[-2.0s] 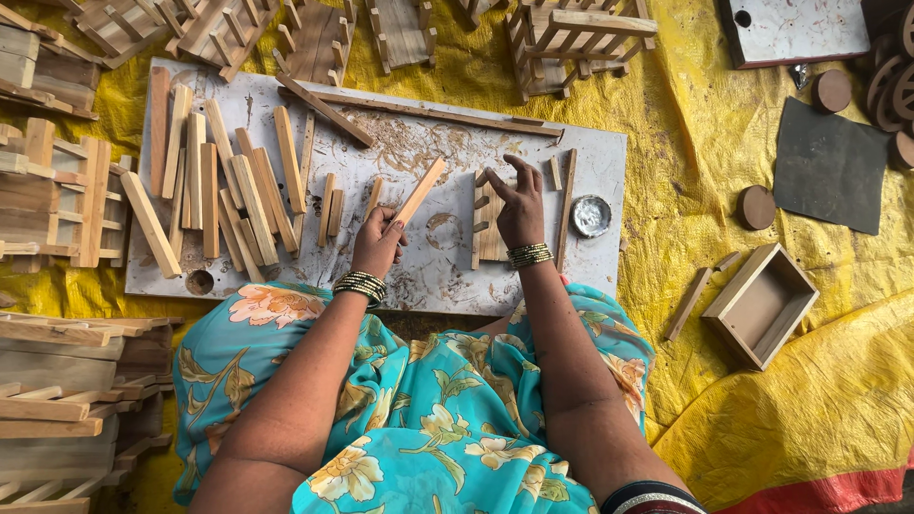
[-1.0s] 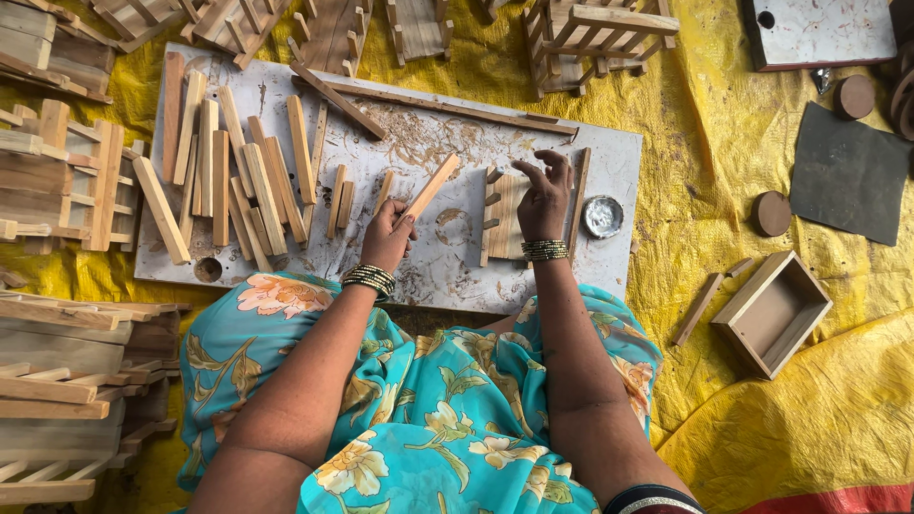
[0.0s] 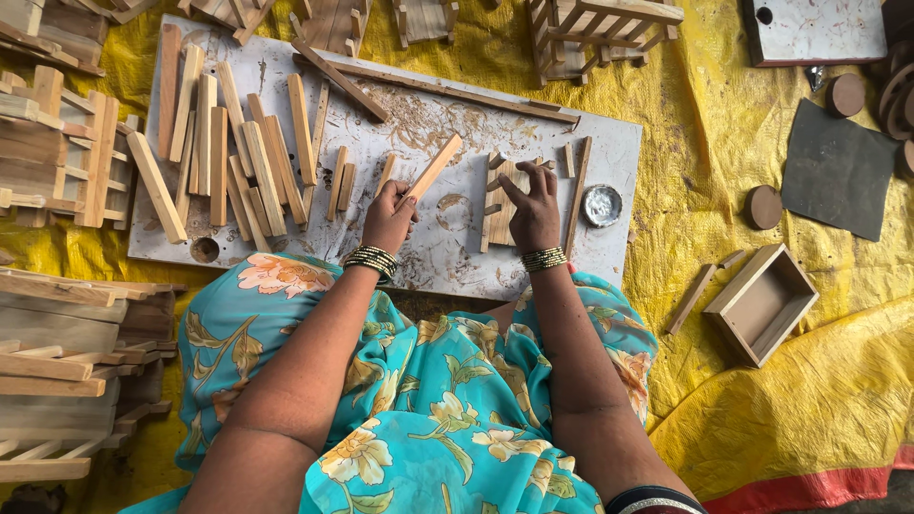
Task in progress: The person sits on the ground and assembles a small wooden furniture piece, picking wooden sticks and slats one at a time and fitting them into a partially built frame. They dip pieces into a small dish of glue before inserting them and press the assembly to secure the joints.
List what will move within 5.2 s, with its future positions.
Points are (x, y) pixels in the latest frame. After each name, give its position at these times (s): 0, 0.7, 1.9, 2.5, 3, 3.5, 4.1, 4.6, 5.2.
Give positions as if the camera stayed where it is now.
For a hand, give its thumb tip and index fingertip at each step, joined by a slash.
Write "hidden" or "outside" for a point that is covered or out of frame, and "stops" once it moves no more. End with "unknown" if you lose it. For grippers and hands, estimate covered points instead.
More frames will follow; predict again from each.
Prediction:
reddish wooden slat: (431, 170) (431, 170) (429, 167) (430, 168) (431, 166) (433, 164) (405, 149) (386, 172) (362, 196)
left hand: (415, 196)/(413, 196) (415, 193)/(413, 193) (415, 193)/(414, 193) (414, 193)/(413, 193) (416, 189)/(414, 189) (422, 183)/(422, 184) (406, 176)/(403, 173) (379, 168)/(370, 163) (418, 206)/(418, 190)
right hand: (526, 203)/(499, 178) (529, 198)/(502, 171) (536, 196)/(507, 175) (543, 201)/(517, 182) (532, 222)/(506, 198) (538, 226)/(511, 198) (604, 216)/(634, 183) (572, 203)/(610, 167) (517, 212)/(566, 169)

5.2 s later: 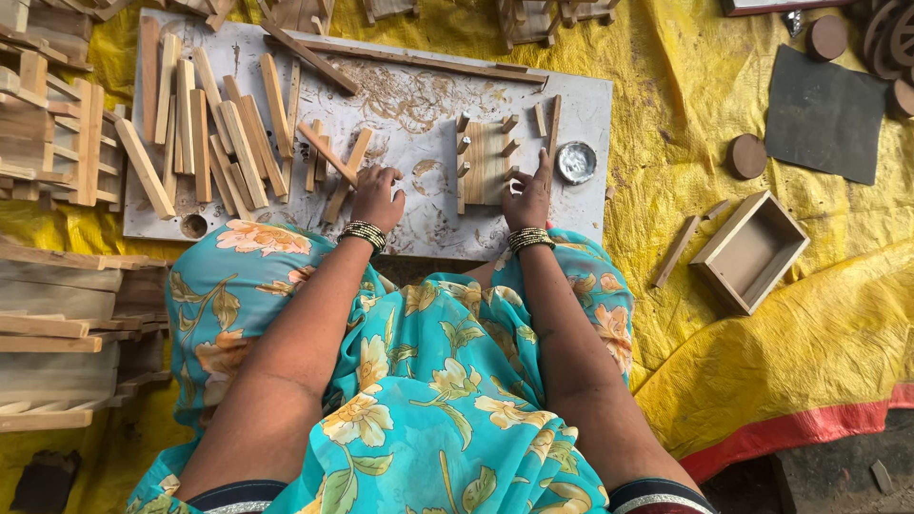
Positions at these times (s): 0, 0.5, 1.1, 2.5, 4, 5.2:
wooden frame with upright pegs: (486, 164) (451, 161) (458, 152) stops
short wooden peg: (540, 120) (540, 120) (540, 120) (540, 120) (540, 120) (564, 137)
left hand: (406, 185)/(405, 170) (421, 220)/(419, 210) (432, 245)/(432, 237) (446, 240)/(441, 232) (458, 225)/(454, 218) (451, 265)/(447, 255)
right hand: (505, 186)/(549, 138) (499, 155)/(516, 103) (600, 213)/(601, 185) (528, 217)/(497, 198) (528, 226)/(505, 183) (567, 144)/(606, 116)

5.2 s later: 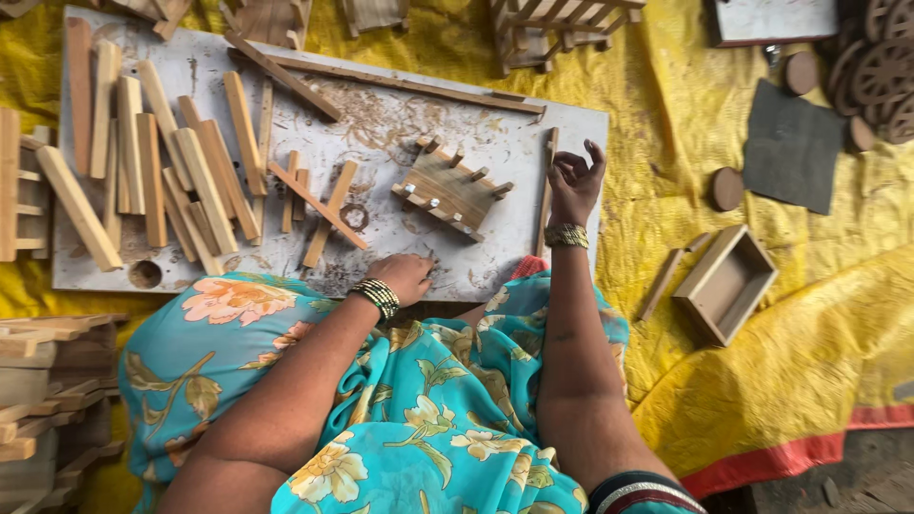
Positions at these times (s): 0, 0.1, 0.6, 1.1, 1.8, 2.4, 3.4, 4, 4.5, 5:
short wooden peg: (556, 167) (557, 168) (470, 209) (455, 212) (448, 209) (447, 215) (432, 197) (516, 194) (497, 216) (496, 217)
left hand: (428, 283)/(423, 271) (429, 279)/(426, 266) (455, 229)/(460, 199) (442, 222)/(443, 206) (444, 221)/(441, 205) (438, 223)/(437, 206) (428, 217)/(420, 195) (426, 196)/(414, 173) (398, 159)/(396, 150) (400, 155)/(399, 145)
right hand: (550, 162)/(589, 135) (558, 171)/(596, 143) (471, 216)/(513, 169) (470, 240)/(470, 204) (481, 228)/(454, 200) (469, 225)/(443, 199) (467, 216)/(488, 184) (529, 202)/(562, 179) (505, 219)/(523, 189) (504, 218)/(516, 193)

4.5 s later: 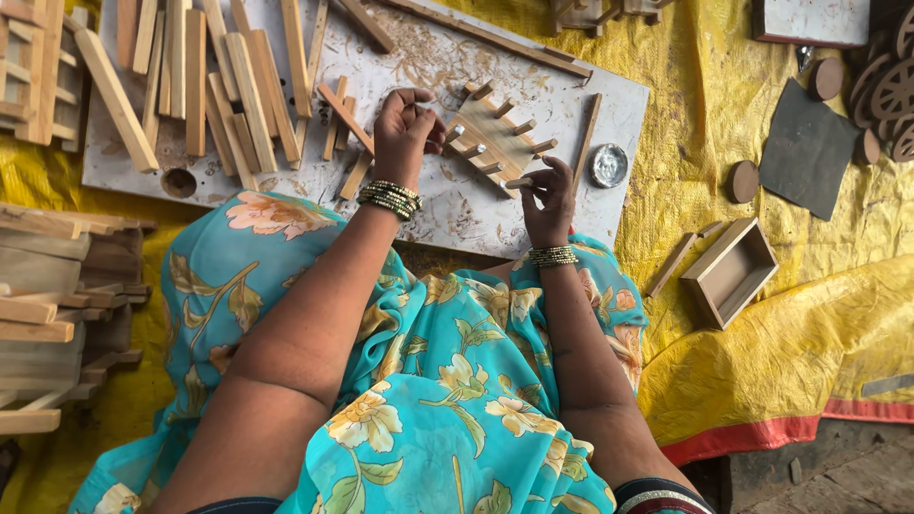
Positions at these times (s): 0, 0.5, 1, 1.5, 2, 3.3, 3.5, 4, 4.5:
wooden frame with upright pegs: (496, 140) (496, 140) (496, 140) (496, 140) (496, 140) (496, 140) (496, 140) (479, 142) (472, 141)
short wooden peg: (518, 183) (518, 183) (516, 184) (514, 184) (514, 184) (501, 185) (501, 185) (456, 186) (435, 172)
left hand: (430, 110)/(428, 100) (433, 106)/(433, 95) (433, 108)/(434, 97) (432, 109)/(432, 98) (433, 113)/(434, 102) (454, 156)/(457, 159) (433, 142)/(436, 147) (395, 118)/(403, 127) (381, 98)/(397, 106)
right hand: (523, 188)/(546, 159) (522, 187)/(539, 162) (521, 187)/(534, 166) (518, 187)/(530, 169) (517, 189)/(532, 169) (577, 163)/(595, 144) (586, 139)/(583, 121) (552, 146)/(537, 135) (523, 161)/(518, 150)

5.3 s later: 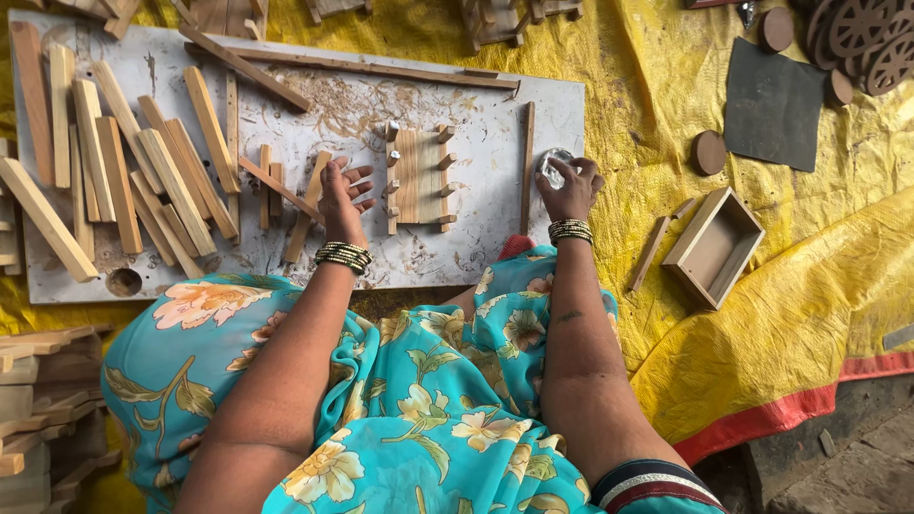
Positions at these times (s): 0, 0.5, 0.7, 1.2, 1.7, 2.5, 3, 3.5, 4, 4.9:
left hand: (329, 164)/(345, 158) (336, 167)/(351, 162) (339, 165)/(353, 160) (371, 165)/(369, 152) (409, 199)/(404, 176) (420, 203)/(417, 188) (419, 203)/(417, 189) (418, 203)/(415, 190) (395, 211)/(391, 172) (321, 163)/(322, 151)
right hand: (535, 178)/(548, 160) (535, 186)/(542, 170) (545, 178)/(555, 165) (559, 183)/(562, 159) (463, 206)/(429, 188) (454, 207)/(415, 195) (453, 202)/(418, 200) (451, 201)/(421, 200) (525, 181)/(510, 153) (491, 163)/(485, 129)

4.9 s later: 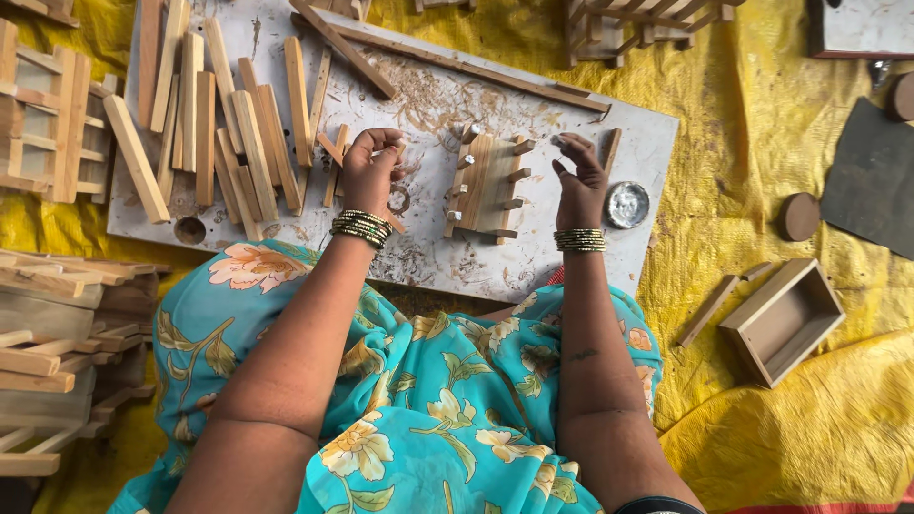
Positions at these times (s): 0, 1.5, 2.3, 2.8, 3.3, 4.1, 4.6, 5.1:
reddish wooden slat: (357, 180) (348, 179) (368, 102) (321, 124) (367, 116) stops
left hand: (393, 148)/(396, 137) (354, 151)/(351, 135) (337, 101)/(313, 72) (338, 120)/(327, 111) (378, 138)/(373, 134) stops
right hand: (560, 180)/(562, 144) (561, 171)/(583, 134) (528, 169)/(529, 130) (506, 176)/(481, 154) (516, 184)/(479, 171) (509, 188)/(478, 160) (504, 187)/(476, 177) (556, 175)/(539, 132)

